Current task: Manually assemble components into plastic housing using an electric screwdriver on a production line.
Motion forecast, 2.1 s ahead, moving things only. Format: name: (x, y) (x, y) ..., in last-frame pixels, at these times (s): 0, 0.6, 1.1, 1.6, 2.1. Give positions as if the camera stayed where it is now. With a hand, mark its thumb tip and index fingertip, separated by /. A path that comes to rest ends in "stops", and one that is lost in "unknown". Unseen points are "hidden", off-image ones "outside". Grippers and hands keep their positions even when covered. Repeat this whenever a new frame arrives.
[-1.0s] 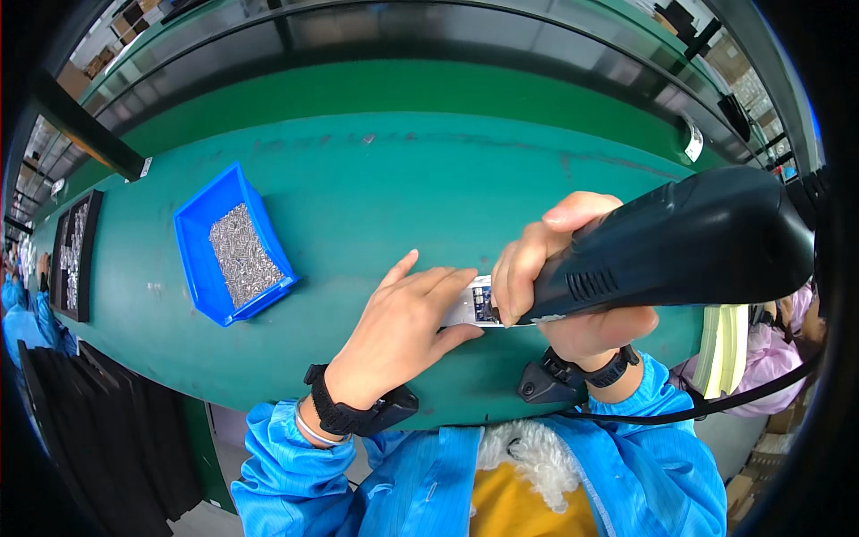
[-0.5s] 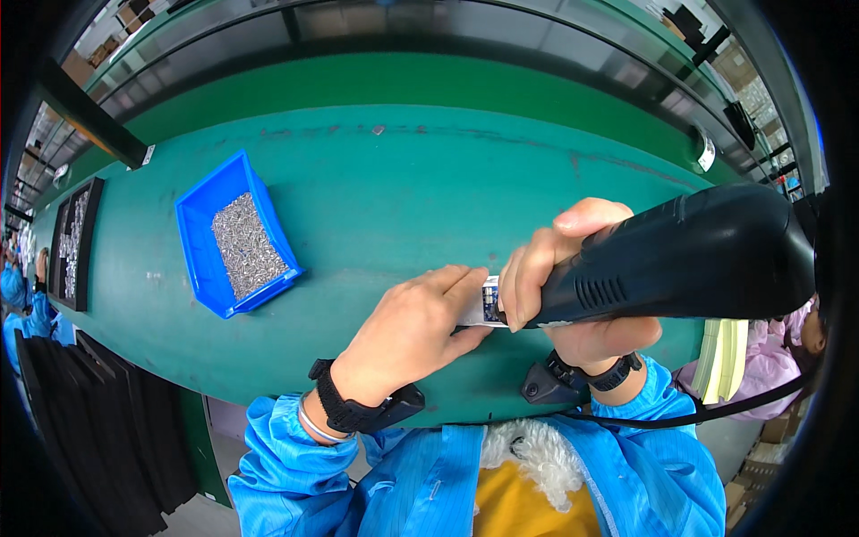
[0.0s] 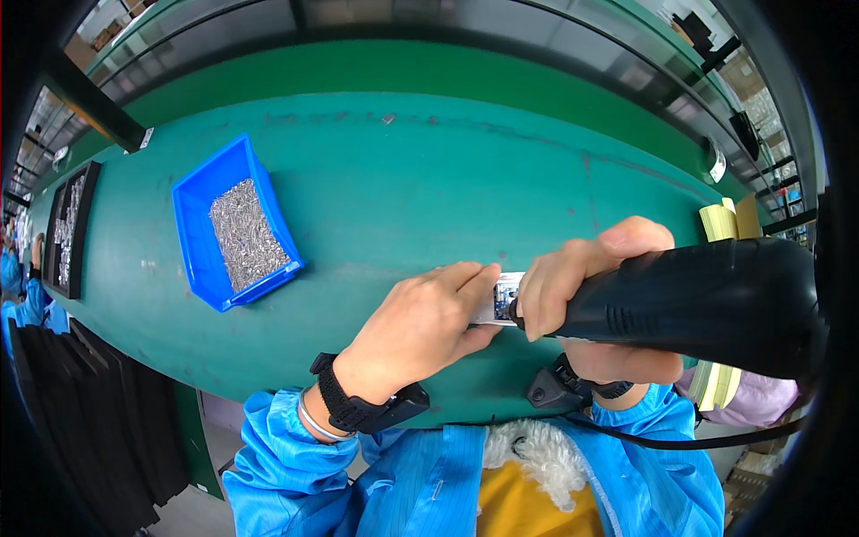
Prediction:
black electric screwdriver: (678, 303) (662, 325) (662, 317) (656, 326) (655, 310)
right hand: (667, 403)/(603, 233) (646, 429)/(609, 253) (647, 422)/(600, 253) (644, 421)/(598, 265) (653, 405)/(601, 250)

